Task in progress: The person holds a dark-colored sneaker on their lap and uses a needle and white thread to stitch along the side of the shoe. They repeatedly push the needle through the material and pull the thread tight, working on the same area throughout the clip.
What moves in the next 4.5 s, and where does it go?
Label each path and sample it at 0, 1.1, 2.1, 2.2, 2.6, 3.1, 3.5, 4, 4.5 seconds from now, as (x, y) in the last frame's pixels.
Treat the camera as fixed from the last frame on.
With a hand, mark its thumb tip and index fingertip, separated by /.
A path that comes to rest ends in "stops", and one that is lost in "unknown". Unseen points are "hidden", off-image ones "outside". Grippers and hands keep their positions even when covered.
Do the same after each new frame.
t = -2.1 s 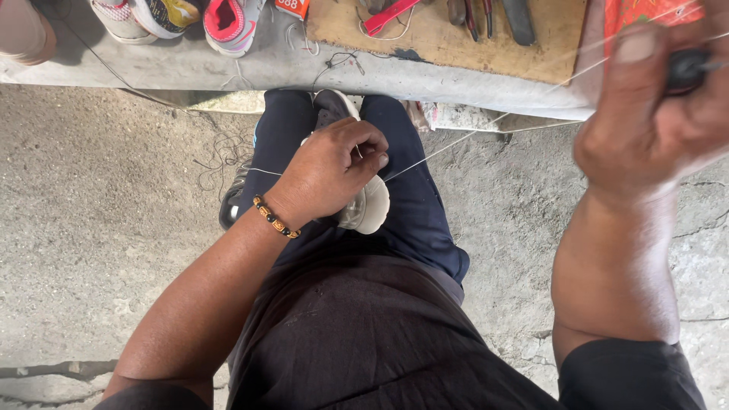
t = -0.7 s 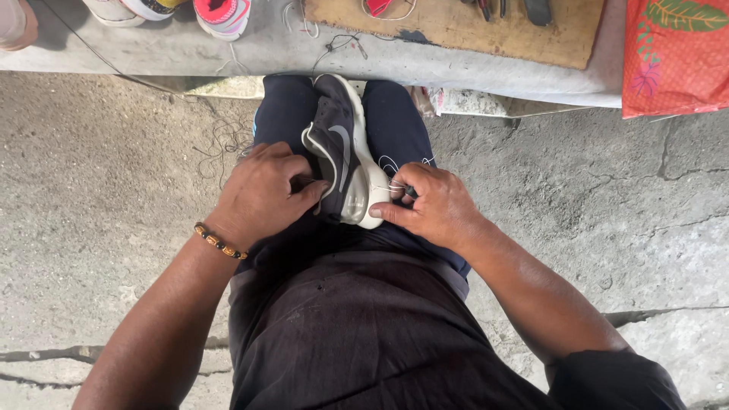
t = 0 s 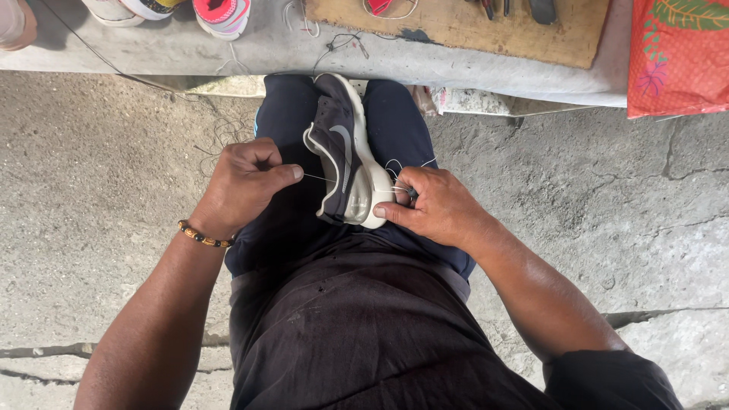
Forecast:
dark sneaker with white sole: (346, 154) (354, 155) (354, 158) (354, 159) (354, 160) (355, 158) (354, 157) (356, 149) (362, 153)
stitching awl with red and black handle: (411, 195) (427, 207) (412, 215) (408, 214) (417, 213) (401, 215) (397, 211) (419, 180) (416, 178)
white thread: (393, 177) (405, 150) (405, 150) (405, 150) (405, 150) (405, 150) (405, 150) (398, 135) (403, 136)
left hand: (299, 166)/(278, 182) (373, 209)/(363, 220) (367, 219)/(373, 217) (366, 220)/(373, 219) (366, 218)/(376, 212) (368, 216)/(364, 223) (369, 215)/(360, 223) (361, 184)/(360, 172) (326, 166)/(341, 169)
right hand: (377, 211)/(401, 202) (432, 211)/(416, 201) (417, 215)/(405, 209) (413, 218)/(406, 215) (417, 219)/(408, 212) (403, 218)/(395, 214) (399, 222)/(393, 218) (414, 197)/(405, 189) (422, 188)/(422, 180)

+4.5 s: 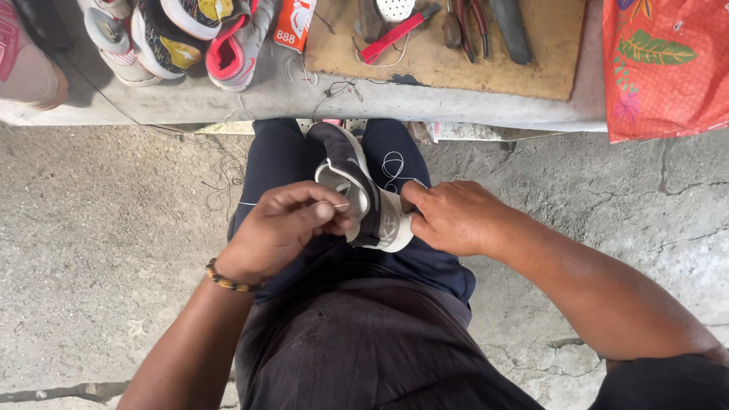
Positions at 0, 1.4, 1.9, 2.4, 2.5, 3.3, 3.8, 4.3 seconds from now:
dark sneaker with white sole: (358, 188) (350, 182) stops
stitching awl with red and black handle: (410, 210) (421, 220) (405, 218) (408, 208) (405, 204) (432, 234) (485, 232) (415, 196)
white thread: (394, 173) (395, 176) (395, 174) (393, 174) (393, 173) (395, 185) (424, 200) (403, 167)
left hand: (324, 204)/(338, 206) (350, 209)/(352, 216) (292, 190)/(280, 203) (284, 188)/(268, 194) (283, 187)/(268, 193) (297, 192)/(287, 174) (409, 194)/(408, 199) (405, 170)/(412, 162)
right hand: (416, 219)/(416, 211) (411, 211)/(406, 206) (380, 225)/(401, 204) (403, 217)/(397, 203) (396, 215)/(390, 198) (419, 221)/(404, 221) (486, 233)/(450, 207) (386, 196)/(400, 210)

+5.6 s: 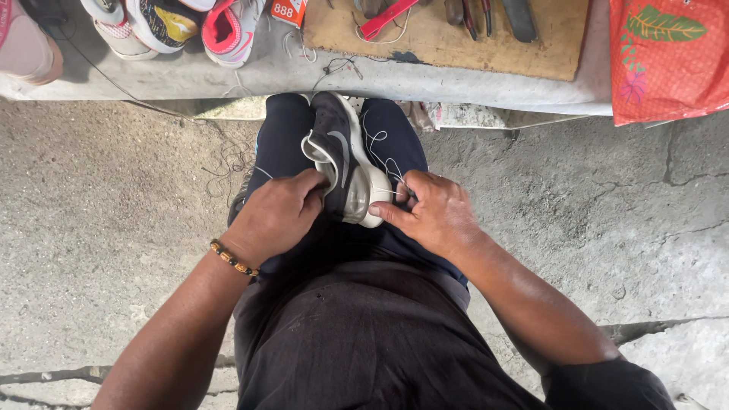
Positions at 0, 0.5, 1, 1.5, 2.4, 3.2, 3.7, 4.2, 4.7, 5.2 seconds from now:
dark sneaker with white sole: (345, 159) (345, 158) (345, 158) (349, 166) (353, 188) (351, 180) (348, 181) (350, 179) (347, 181) (357, 209)
stitching awl with red and black handle: (408, 200) (407, 197) (406, 200) (448, 204) (446, 207) (436, 211) (425, 224) (423, 222) (414, 222) (424, 241)
white thread: (384, 162) (381, 158) (379, 158) (409, 169) (403, 172) (393, 171) (388, 172) (388, 170) (382, 172) (382, 181)
left hand: (318, 194)/(325, 181) (290, 167)/(269, 176) (267, 157)/(248, 172) (350, 199)/(342, 214) (356, 216)/(367, 217) (368, 226)/(376, 229) (353, 226)/(369, 219) (357, 221)/(370, 227) (360, 225)/(367, 218) (360, 240)/(375, 235)
right hand: (375, 210)/(405, 203) (372, 208)/(398, 201) (375, 207)/(401, 207) (432, 211)/(436, 176) (447, 215)/(439, 188) (439, 221)/(425, 200) (420, 227)/(406, 209) (421, 224)/(406, 208) (416, 227)/(407, 218) (425, 247)/(423, 241)

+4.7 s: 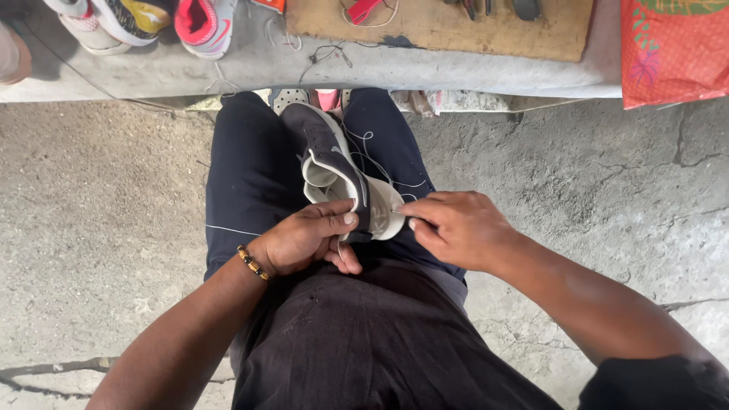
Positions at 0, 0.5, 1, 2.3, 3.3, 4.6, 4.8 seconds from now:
dark sneaker with white sole: (339, 177) (351, 205) (352, 199) (350, 197) (362, 194) (352, 185) (355, 189)
stitching awl with red and black handle: (410, 219) (420, 238) (413, 235) (406, 233) (426, 212) (419, 227) (470, 198)
white thread: (376, 166) (376, 176) (375, 174) (374, 172) (382, 162) (386, 169) (437, 194)
left hand: (354, 223)/(362, 214) (355, 239)/(371, 231) (355, 243)/(373, 233) (355, 242)/(373, 233) (320, 192)/(340, 199) (368, 215)/(372, 213) (364, 207)/(364, 214)
right hand: (412, 224)/(402, 215) (422, 244)/(419, 238) (414, 239)/(409, 239) (404, 242)/(404, 239) (427, 220)/(430, 209) (415, 223)/(420, 218) (471, 183)/(458, 191)

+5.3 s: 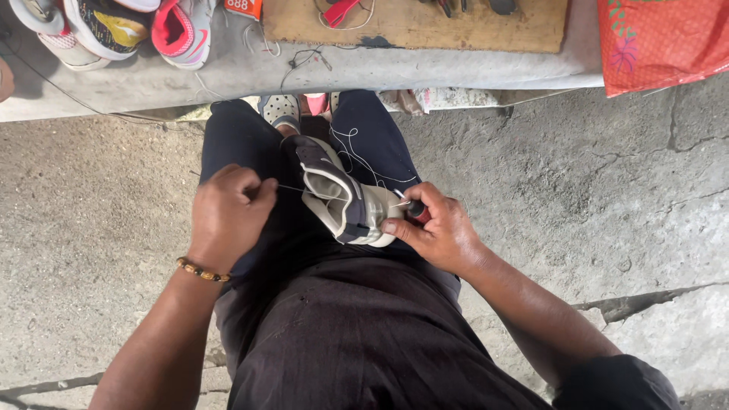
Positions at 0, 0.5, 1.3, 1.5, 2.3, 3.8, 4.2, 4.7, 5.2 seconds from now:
dark sneaker with white sole: (339, 194) (345, 192) (340, 192) (332, 202) (342, 232) (328, 202) stops
stitching awl with red and black handle: (416, 210) (419, 202) (453, 218) (491, 194) (406, 198) (443, 228) (398, 217) (390, 223) (391, 222)
white thread: (376, 177) (384, 181) (409, 204) (423, 176) (398, 136) (409, 216) (379, 213) (377, 213) (298, 206)
left hand: (278, 187)/(265, 201) (336, 220)/(353, 202) (333, 221)/(345, 205) (304, 233)/(320, 216) (388, 153)/(376, 166) (298, 218)/(295, 213) (294, 220)/(300, 214) (301, 211)/(285, 205) (282, 199)/(260, 213)
right hand: (386, 223)/(406, 205) (416, 210)/(410, 195) (442, 211)/(422, 218) (493, 173)/(464, 179) (382, 202)/(397, 207) (428, 208)/(442, 236) (358, 238)/(395, 223) (359, 237)/(381, 222) (361, 232)/(387, 224)

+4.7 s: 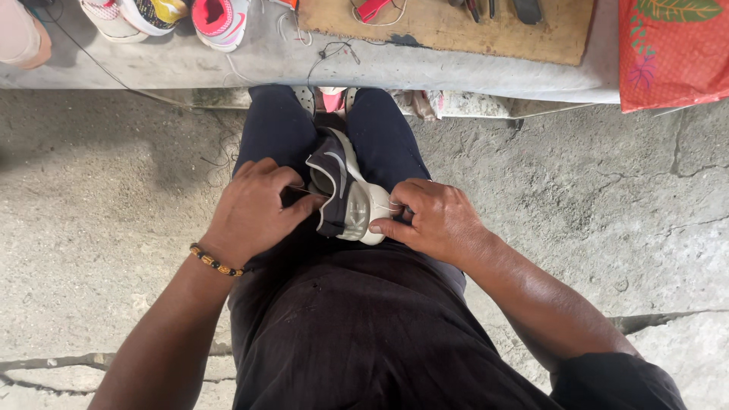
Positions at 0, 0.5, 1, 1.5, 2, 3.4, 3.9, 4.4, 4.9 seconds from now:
dark sneaker with white sole: (344, 189) (346, 190) (346, 188) (346, 189) (345, 196) (336, 174) (339, 171) (327, 166) (332, 140)
stitching awl with red and black handle: (406, 214) (407, 213) (403, 210) (425, 205) (438, 199) (433, 188) (436, 180) (429, 173) (453, 168)
white thread: (393, 205) (316, 192) (307, 192) (294, 180) (394, 185) (420, 154) (258, 152) (258, 153) (416, 142)
left hand: (319, 197)/(302, 191) (300, 184)/(277, 196) (283, 179)/(266, 193) (267, 167)/(264, 166) (355, 249)/(339, 229) (393, 238)/(354, 185) (297, 184)/(288, 168) (375, 219)/(346, 199) (391, 172)/(372, 174)
right hand: (374, 226)/(397, 213) (376, 222)/(402, 215) (379, 225)/(405, 219) (390, 227)/(397, 204) (411, 194)/(416, 189) (428, 165)/(418, 145) (427, 158)/(418, 138) (411, 157)/(402, 132) (441, 170)/(438, 151)

